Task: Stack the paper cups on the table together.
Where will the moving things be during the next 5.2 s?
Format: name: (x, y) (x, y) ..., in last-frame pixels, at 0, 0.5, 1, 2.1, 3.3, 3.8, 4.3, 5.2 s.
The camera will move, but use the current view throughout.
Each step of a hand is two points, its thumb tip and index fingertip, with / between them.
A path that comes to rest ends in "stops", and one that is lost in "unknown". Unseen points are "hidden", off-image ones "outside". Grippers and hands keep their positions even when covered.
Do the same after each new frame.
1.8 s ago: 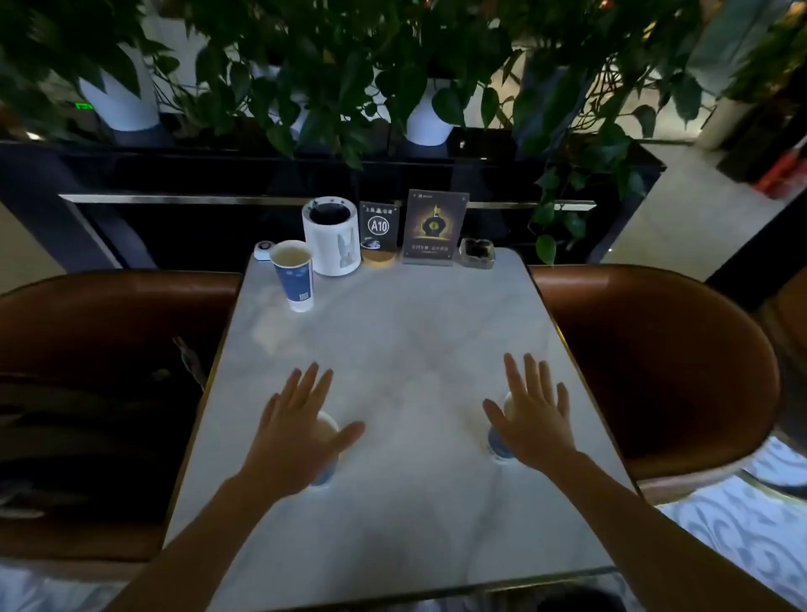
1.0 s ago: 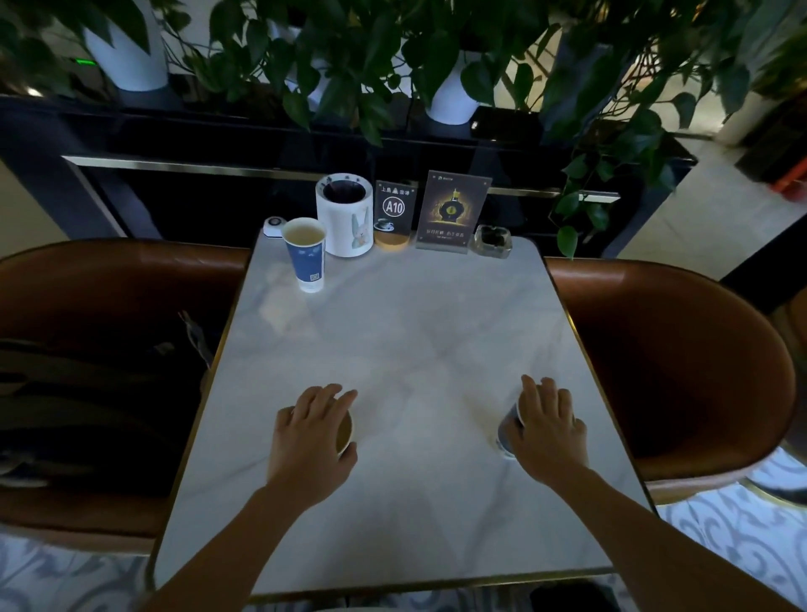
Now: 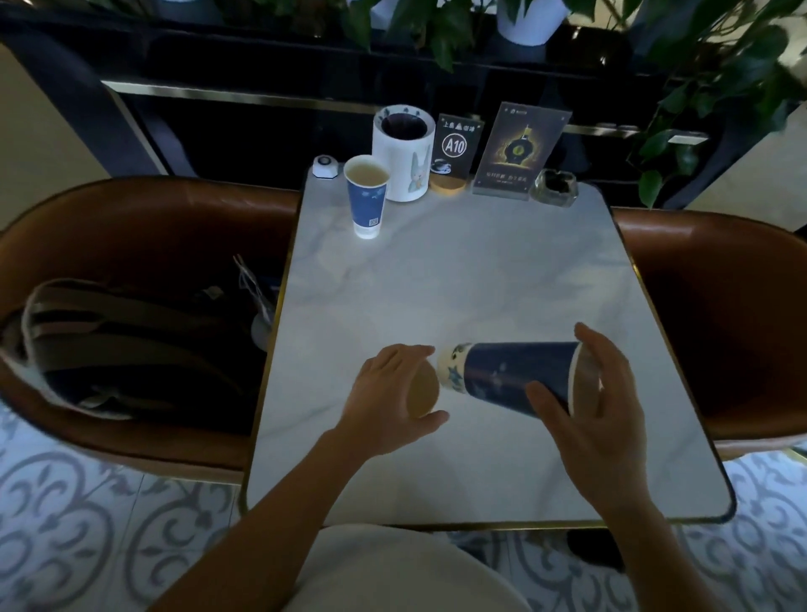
blue paper cup: (416, 391) (406, 390) (389, 389) (379, 396) (328, 307) (320, 308) (326, 328) (348, 381)
blue paper cup: (514, 376) (466, 368) (408, 374) (396, 383) (340, 293) (332, 294) (341, 309) (367, 354)
blue paper cup: (367, 197) (367, 197) (367, 197) (367, 197) (367, 197) (376, 201) (388, 211) (430, 290)
left hand: (449, 414)/(430, 352) (442, 421)/(408, 340) (425, 426)/(408, 357) (425, 404)/(409, 367) (358, 327)/(327, 311) (348, 330)/(318, 310) (357, 350)/(325, 331) (376, 412)/(345, 376)
right hand: (536, 383)/(579, 326) (468, 379)/(511, 315) (393, 393)/(416, 321) (376, 396)/(380, 349) (370, 217)/(370, 188) (377, 215)/(378, 214) (388, 225)/(388, 217) (449, 297)/(461, 293)

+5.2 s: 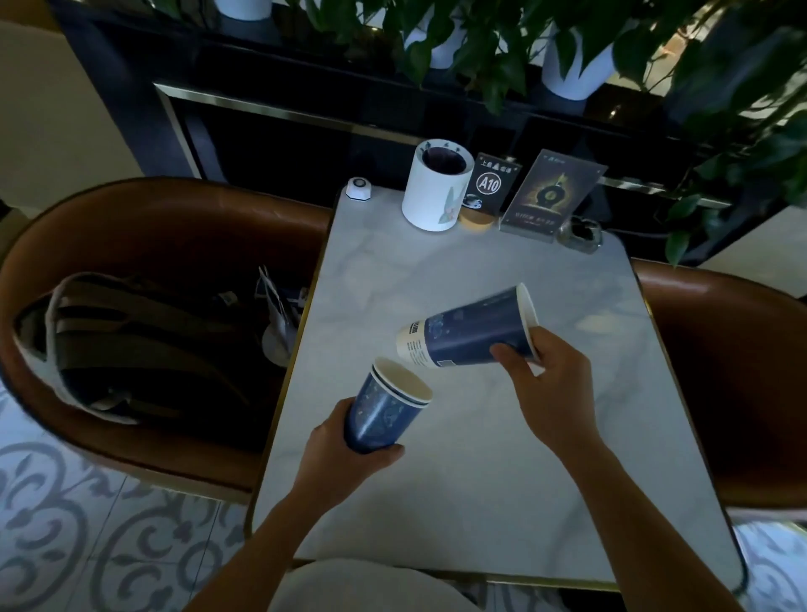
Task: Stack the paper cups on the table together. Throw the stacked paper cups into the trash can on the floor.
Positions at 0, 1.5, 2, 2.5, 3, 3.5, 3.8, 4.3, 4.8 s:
blue paper cup: (380, 415) (415, 507) (429, 509) (444, 510) (495, 536) (612, 586) outside outside outside
blue paper cup: (397, 387) (459, 446) (459, 459) (478, 469) (544, 522) (668, 605) outside outside outside
blue paper cup: (472, 332) (477, 423) (473, 442) (493, 457) (569, 515) outside outside outside outside
left hand: (403, 450)/(372, 407) (430, 509)/(437, 488) (459, 525)/(441, 495) (473, 535)/(453, 509) (483, 537)/(470, 526) (566, 568)/(561, 550) outside outside outside
right hand: (496, 343)/(508, 340) (489, 397)/(509, 435) (490, 434)/(499, 479) (483, 460)/(497, 491) (564, 503)/(572, 543) outside outside outside outside

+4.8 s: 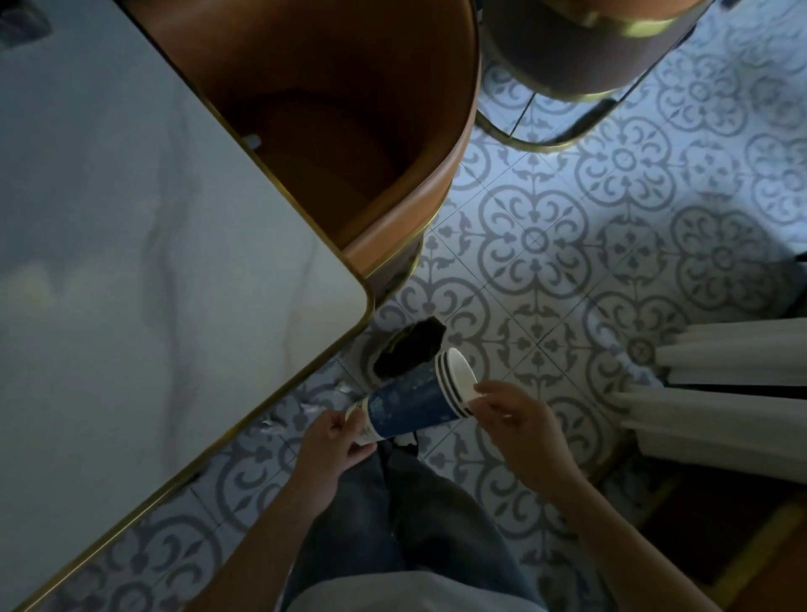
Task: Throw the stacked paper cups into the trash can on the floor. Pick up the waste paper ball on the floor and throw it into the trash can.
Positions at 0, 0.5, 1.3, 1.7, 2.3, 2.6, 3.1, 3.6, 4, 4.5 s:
blue paper cup: (403, 404) (409, 375) (429, 346) (427, 336) stops
blue paper cup: (439, 389) (437, 367) (430, 344) (428, 335) stops
blue paper cup: (455, 381) (454, 363) (431, 343) (429, 334) stops
left hand: (365, 420)/(357, 422) (378, 376)/(372, 385) (416, 342)/(418, 335) (417, 331)/(418, 325) (424, 335)/(429, 329) (426, 336)/(427, 330) (415, 343)/(417, 340) (364, 408)/(367, 401) (309, 472)/(312, 467) (284, 495)/(287, 490)
right hand: (473, 407)/(467, 403) (466, 368)/(468, 350) (445, 343)/(447, 332) (443, 336)/(442, 328) (445, 340)/(441, 332) (443, 343)/(442, 330) (453, 351)/(446, 346) (437, 390)/(428, 392) (388, 426)/(379, 424) (345, 455)/(337, 452)

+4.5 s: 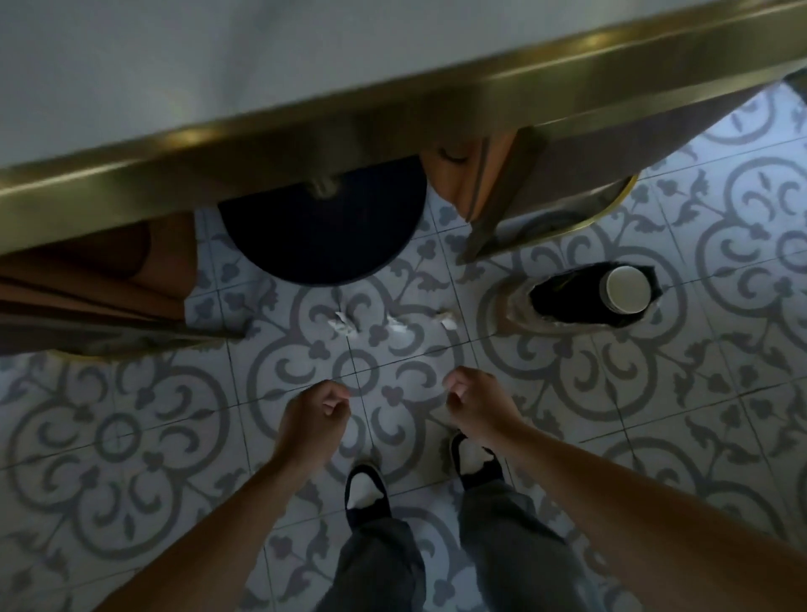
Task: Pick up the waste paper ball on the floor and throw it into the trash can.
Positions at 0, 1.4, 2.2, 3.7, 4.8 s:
crumpled white paper ball: (343, 324) (347, 328) (343, 344) hidden (345, 329)
crumpled white paper ball: (445, 319) (445, 318) (445, 321) (370, 342) (347, 337)
left hand: (344, 403)/(353, 398) (345, 336)/(345, 319) (340, 349)/(347, 339) (372, 313)/(384, 336) (347, 311)/(353, 325)
right hand: (452, 395)/(441, 385) (445, 319)/(433, 304) (447, 333)/(438, 323) (393, 357)/(365, 347) (414, 339)/(394, 330)

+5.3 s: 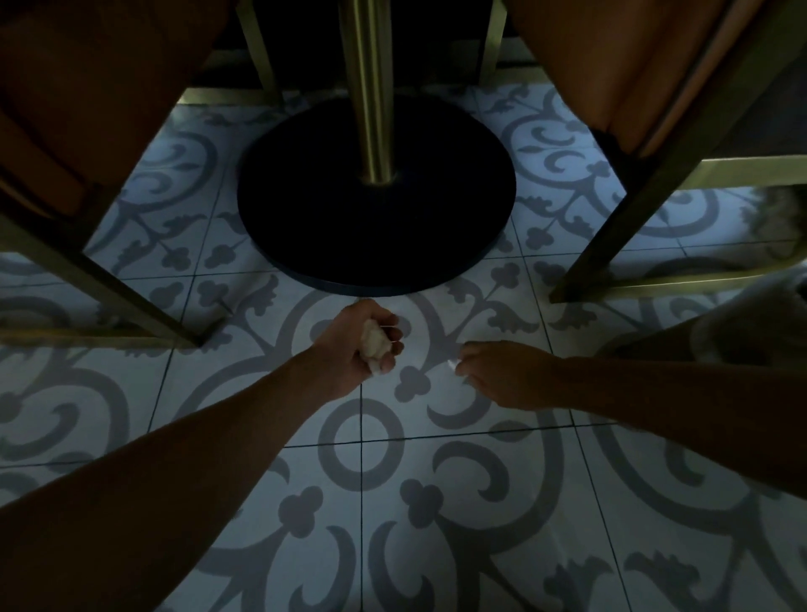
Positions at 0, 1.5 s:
crumpled white paper ball: (372, 341) outside
crumpled white paper ball: (376, 353) outside
crumpled white paper ball: (455, 365) outside
left hand: (390, 319)/(398, 326) outside
right hand: (476, 380)/(472, 380) outside

